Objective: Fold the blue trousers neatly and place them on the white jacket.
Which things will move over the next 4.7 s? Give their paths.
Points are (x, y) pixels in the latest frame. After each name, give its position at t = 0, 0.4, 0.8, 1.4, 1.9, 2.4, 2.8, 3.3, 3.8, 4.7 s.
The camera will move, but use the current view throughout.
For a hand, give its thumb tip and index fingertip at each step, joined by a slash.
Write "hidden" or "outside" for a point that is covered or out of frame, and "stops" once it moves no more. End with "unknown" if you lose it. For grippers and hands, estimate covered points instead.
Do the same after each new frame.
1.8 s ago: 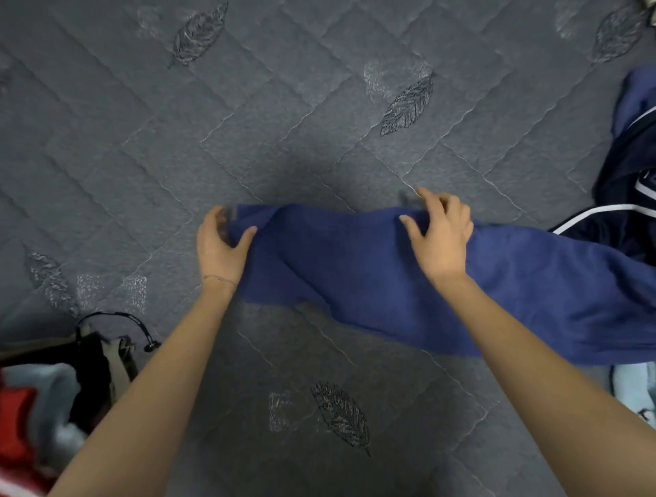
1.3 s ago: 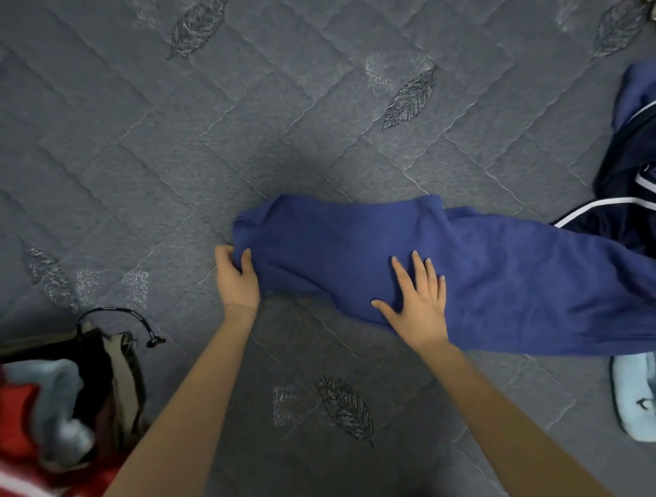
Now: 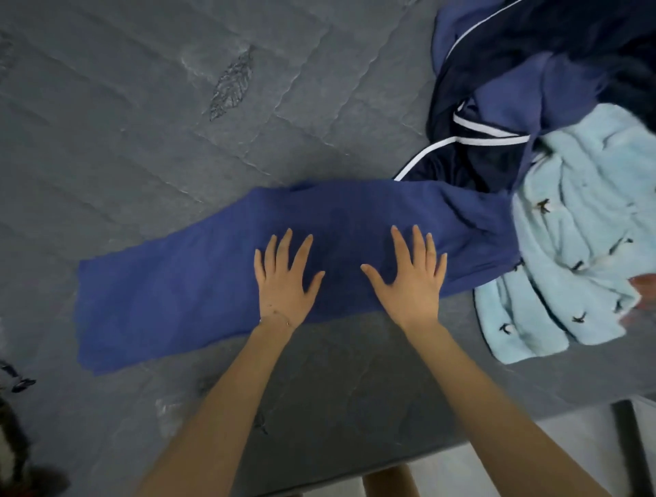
blue trousers: (302, 261) (326, 253) (318, 249) (242, 269) (162, 291) (154, 288) (165, 285) (173, 287) (140, 290) (62, 320)
left hand: (318, 270)/(305, 236) (418, 254)/(407, 221) (441, 242)/(438, 226) (254, 259)/(266, 260) (99, 294)/(97, 304) (95, 298)/(73, 285) (177, 310)/(156, 282) (309, 312)/(279, 298) (214, 338)/(218, 340) (78, 384)/(90, 382)
right hand: (363, 265)/(396, 226) (476, 237)/(525, 207) (449, 237)/(460, 242) (257, 282)/(255, 260) (250, 293)/(257, 251) (237, 264)/(258, 223) (244, 237)/(259, 204) (259, 219)/(271, 218) (238, 204)/(245, 207) (128, 276)/(133, 218)

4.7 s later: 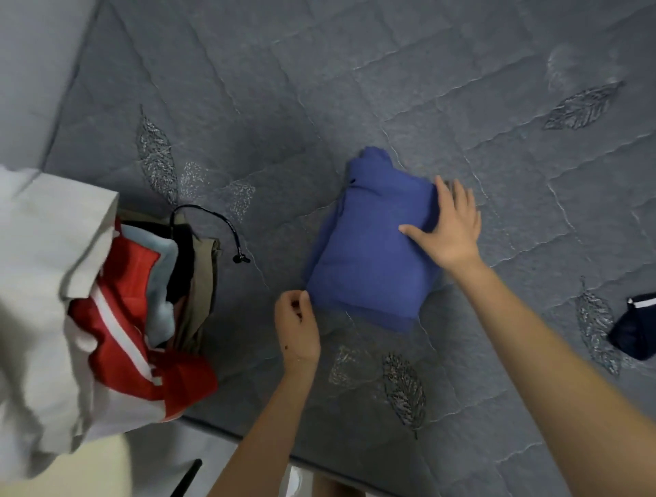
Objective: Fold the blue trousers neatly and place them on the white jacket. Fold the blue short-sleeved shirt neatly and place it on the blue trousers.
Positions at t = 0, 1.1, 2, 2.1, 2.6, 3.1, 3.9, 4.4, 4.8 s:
blue trousers: (374, 244) (433, 308) hidden hidden hidden hidden hidden hidden hidden
left hand: (301, 293)/(307, 298) (402, 306)/(363, 302) (260, 362)/(299, 305) outside/(168, 342) unknown
right hand: (400, 227)/(438, 179) (455, 301)/(491, 287) (456, 371)/(490, 338) outside/(413, 448) unknown

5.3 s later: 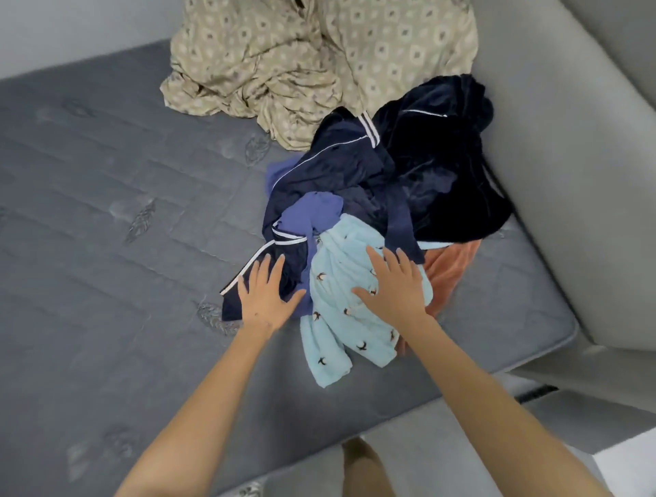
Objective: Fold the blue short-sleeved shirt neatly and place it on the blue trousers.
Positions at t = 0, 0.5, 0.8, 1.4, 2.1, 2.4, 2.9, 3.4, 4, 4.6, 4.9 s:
blue short-sleeved shirt: (311, 217) (311, 217) (309, 217) (271, 252) (91, 385) (112, 410) (137, 413) (134, 418) (146, 420) (145, 420) (119, 420)
left hand: (301, 287)/(279, 255) (310, 234)/(287, 216) (304, 229)/(297, 227) (232, 240)/(238, 249) (22, 354)/(15, 376) (57, 403)/(42, 427) (101, 388)/(102, 377) (79, 413)/(87, 409) (75, 424)/(64, 399) (76, 416)/(80, 393) (22, 410)/(23, 406)
right hand: (355, 283)/(371, 243) (320, 228)/(336, 199) (318, 222)/(328, 226) (280, 234)/(294, 247) (124, 359)/(139, 376) (146, 411)/(158, 421) (136, 383)/(166, 359) (157, 357)/(157, 360) (138, 371)/(153, 348) (132, 388)/(136, 382) (119, 376)/(118, 378)

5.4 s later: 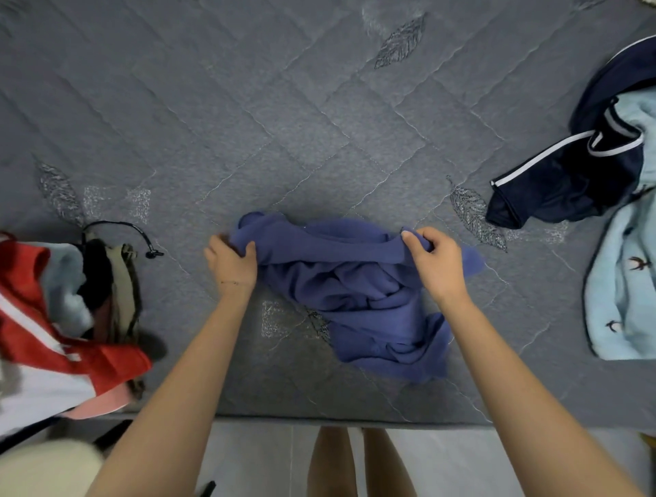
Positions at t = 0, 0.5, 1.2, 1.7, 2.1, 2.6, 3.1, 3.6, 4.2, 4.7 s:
blue short-sleeved shirt: (359, 287) (362, 284) hidden hidden hidden (449, 175) (341, 205) (337, 215) (331, 200) (338, 196)
left hand: (251, 245)/(232, 240) (273, 217)/(272, 216) unknown
right hand: (405, 232)/(417, 251) (422, 211)/(433, 234) unknown

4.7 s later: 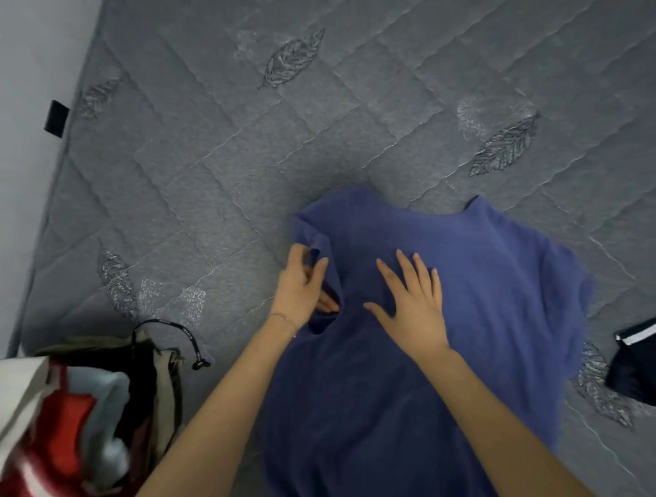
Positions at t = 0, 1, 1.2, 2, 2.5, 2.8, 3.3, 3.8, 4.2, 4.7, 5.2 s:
blue short-sleeved shirt: (420, 348) (448, 347) (481, 351) (462, 353) (468, 350) (471, 347) (432, 351) (412, 367) (404, 364) (403, 378) (416, 362)
left hand: (322, 259)/(317, 261) (510, 309)/(526, 273) (540, 303)/(538, 273) (519, 279)/(535, 287) (533, 287)/(548, 291) (527, 271)/(535, 275) (457, 286)/(462, 260) (382, 404)/(380, 359) outside/(277, 455) outside (282, 364)/(280, 378)
right hand: (366, 300)/(381, 259) (589, 299)/(593, 307) outside (594, 322)/(650, 301) (623, 288)/(640, 311) (539, 269)/(530, 271) (479, 307)/(497, 265) (469, 426)/(496, 379) outside outside (525, 410)/(526, 415)

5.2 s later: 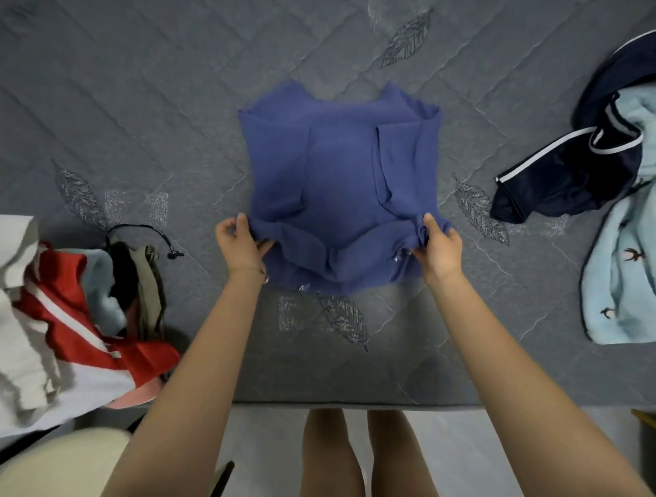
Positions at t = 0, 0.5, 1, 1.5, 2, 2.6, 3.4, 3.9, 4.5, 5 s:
blue short-sleeved shirt: (343, 195) (346, 165) (343, 144) (342, 149) (334, 151) (277, 143) (277, 154) (300, 230) (293, 240) (211, 275)
left hand: (242, 217)/(241, 224) (244, 127)/(251, 125) (242, 86)/(239, 83) (325, 131)/(314, 100) (408, 223)/(405, 205) (266, 219)/(273, 218) (252, 201)/(248, 202) (246, 263)/(245, 264) (254, 262)/(250, 261) (109, 275)/(106, 294)
right hand: (423, 218)/(423, 220) (442, 123)/(441, 123) (441, 78)/(445, 77) (421, 122)/(465, 103) (409, 119)/(413, 124) (282, 89)/(279, 89) (330, 147)/(345, 129) (357, 224)/(399, 199) (314, 222)/(329, 219) (254, 202)/(267, 218)

